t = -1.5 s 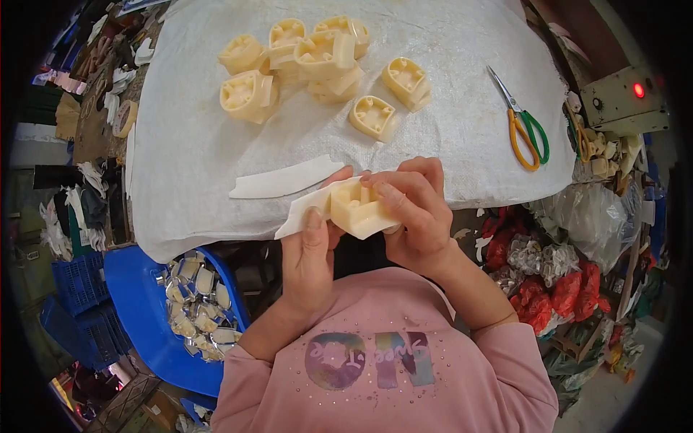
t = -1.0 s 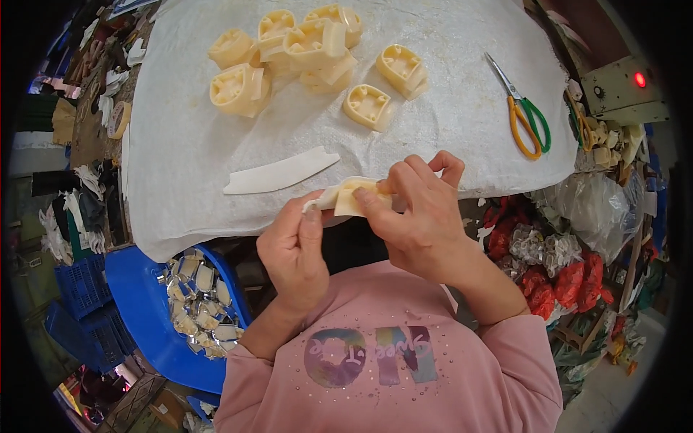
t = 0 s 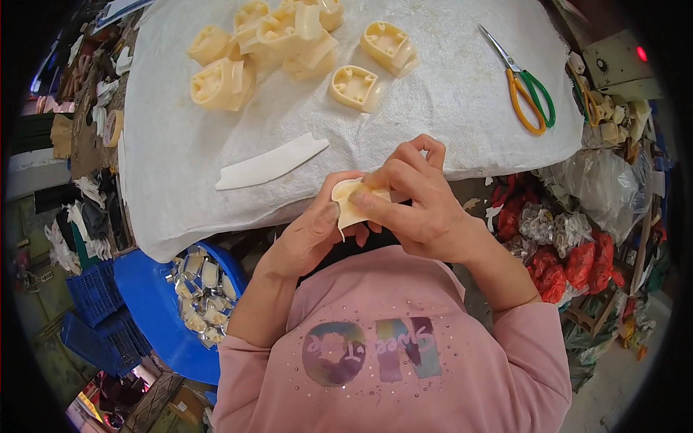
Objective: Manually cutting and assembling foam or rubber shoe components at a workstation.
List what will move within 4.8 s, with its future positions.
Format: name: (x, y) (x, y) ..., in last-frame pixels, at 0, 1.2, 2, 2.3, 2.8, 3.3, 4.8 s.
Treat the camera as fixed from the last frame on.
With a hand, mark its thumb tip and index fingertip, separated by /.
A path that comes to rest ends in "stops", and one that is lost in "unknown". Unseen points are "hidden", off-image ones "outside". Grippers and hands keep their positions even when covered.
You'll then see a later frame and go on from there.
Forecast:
cream plastic heel block: (357, 201) (365, 201) (365, 193) (340, 177) (373, 205) (377, 199) (382, 194)
silver wrap strip with white backing: (337, 197) (352, 197) (346, 192) (331, 199) (391, 182) (394, 189) (393, 174)
left hand: (333, 197)/(363, 168) (357, 203)/(348, 194) (369, 212)/(358, 205) (334, 200)/(332, 194) (362, 222)/(361, 227) (372, 223)/(372, 232) (376, 195)/(363, 186)
right hand: (369, 220)/(354, 203) (390, 206)/(364, 192) (383, 208)/(365, 200) (378, 220)/(359, 184) (418, 184)/(405, 169) (416, 200)/(392, 188) (391, 185)/(391, 169)

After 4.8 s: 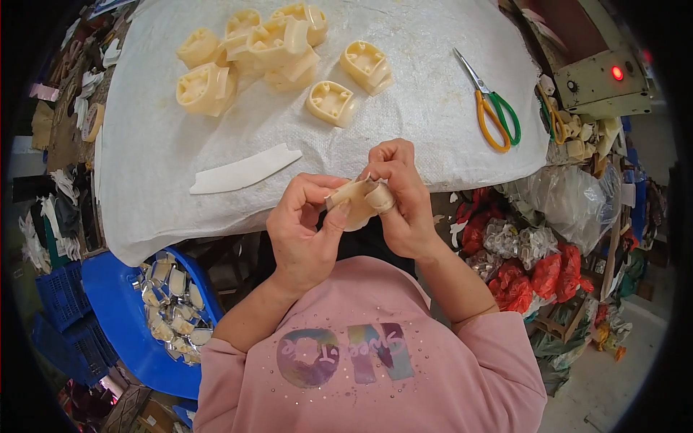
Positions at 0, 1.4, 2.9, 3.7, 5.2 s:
cream plastic heel block: (352, 204) (354, 203) (346, 219) (332, 197) (350, 189)
silver wrap strip with white backing: (363, 185) (345, 181) (346, 192) (336, 168) (366, 186)
left hand: (346, 204)/(334, 196) (338, 225)/(352, 227) (302, 179)/(349, 155) (302, 168)/(328, 147) (362, 219)/(324, 145)
right hand: (360, 196)/(361, 181) (365, 223)/(346, 144) (359, 175)/(336, 171) (356, 197)/(331, 156) (364, 197)/(359, 155)

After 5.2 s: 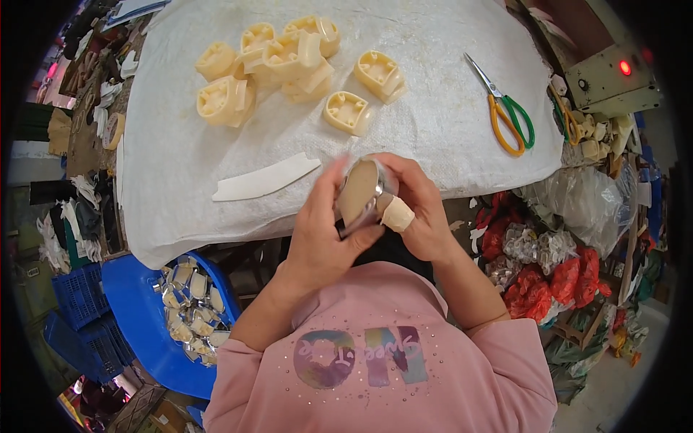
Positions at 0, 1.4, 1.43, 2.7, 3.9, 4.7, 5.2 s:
cream plastic heel block: (363, 195) (366, 202) (366, 201) (366, 197) (375, 178) stops
silver wrap strip with white backing: (378, 192) (372, 172) (372, 171) (366, 218) (363, 192) stops
green and orange handled scissors: (498, 102) (498, 102) (498, 102) (498, 102) (441, 232) (428, 221) (420, 226)
left hand: (376, 224)/(336, 153) (368, 212)/(357, 169) (367, 211)/(357, 170) (380, 229)/(360, 163) (360, 200)/(372, 155) stops
right hand: (375, 203)/(370, 162) (383, 182)/(361, 163) (380, 185)/(363, 161) (392, 198)/(389, 182) (433, 265)/(426, 231) (417, 248)/(411, 224) (408, 251)/(405, 227)

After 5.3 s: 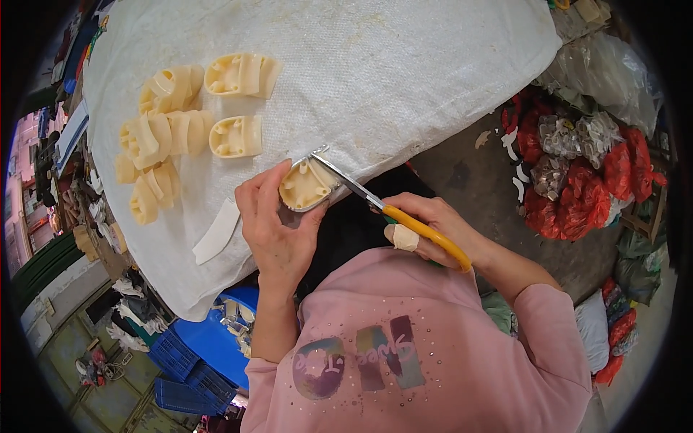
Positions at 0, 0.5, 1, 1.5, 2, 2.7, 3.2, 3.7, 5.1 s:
cream plastic heel block: (308, 183) (307, 183) (301, 181) (299, 179) (299, 178) (307, 175) (306, 164) (300, 166) (302, 168)
silver wrap strip with white backing: (303, 207) (303, 205) (292, 205) (291, 202) (291, 201) (302, 196) (307, 187) stops
green and orange handled scissors: (388, 210) (391, 209) (431, 215) (419, 188) (420, 186) (452, 167) (471, 120) (389, 116) (341, 73)
right hand: (389, 240)/(376, 212) (392, 233)/(376, 218) (435, 238)/(423, 187) (439, 199)/(427, 169) (438, 193)/(429, 168) (457, 198)/(450, 152) (483, 173)/(423, 65) (371, 144)/(347, 88) (325, 85)/(307, 38)

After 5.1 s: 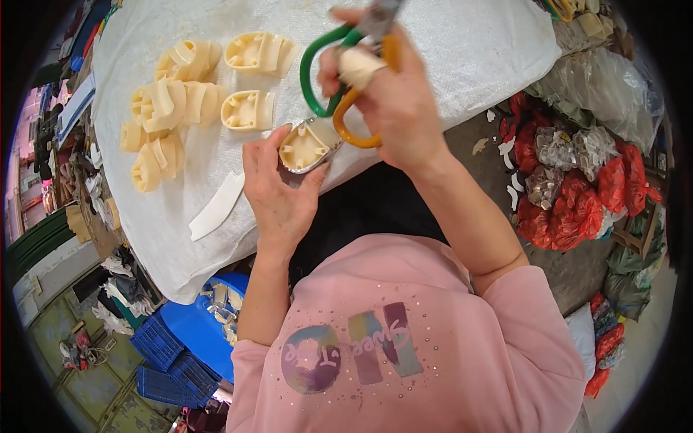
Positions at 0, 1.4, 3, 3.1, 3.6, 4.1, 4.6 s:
green and orange handled scissors: (366, 45) (362, 25) stops
cream plastic heel block: (247, 110) (247, 110) (247, 110) (247, 110) (247, 110) (242, 129) (289, 119)
silver wrap strip with white backing: hidden hidden (204, 37) (195, 46) (220, 196) (214, 205) (216, 208)
left hand: (317, 168)/(288, 127) (213, 292)/(192, 300) (251, 215)/(233, 201) (247, 218)/(228, 203) (203, 213)/(215, 174) (202, 221)/(208, 182) (201, 220)/(215, 184)
right hand: (344, 61)/(331, 19) (347, 78)/(321, 60) (246, 47)/(227, 38) (241, 59)/(216, 52) (301, 120)/(269, 91) (286, 134)/(241, 125) (326, 113)/(271, 99)

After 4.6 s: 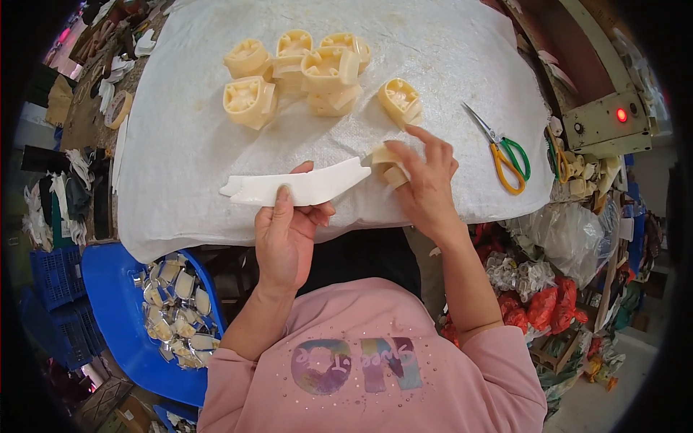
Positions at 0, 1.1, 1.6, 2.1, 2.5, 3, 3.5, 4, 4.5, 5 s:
cream plastic heel block: (390, 162) (369, 228) (363, 210) (353, 217) (355, 219) (365, 219) (362, 230) (375, 221) (376, 242) (373, 236)
silver wrap strip with white backing: (299, 187) (313, 210) (314, 202) (330, 216) (336, 218) (345, 228) (361, 253) (364, 224) (368, 237) (366, 228)
left hand: (280, 187)/(307, 166) (315, 211)/(348, 182) (304, 208)/(331, 181) (322, 217)/(333, 208) (330, 216)/(337, 208) (327, 217)/(348, 202) (364, 243)/(369, 228) (361, 237)/(356, 206) (375, 241)/(365, 235) (393, 255)/(376, 251)
right hand: (412, 175)/(393, 141) (384, 221)/(382, 212) (373, 217)/(378, 196) (376, 240)/(359, 226) (372, 239)/(366, 234) (381, 232)/(365, 219) (381, 254)/(366, 241) (385, 229)/(383, 218) (387, 245)/(379, 231) (396, 248)/(380, 239)

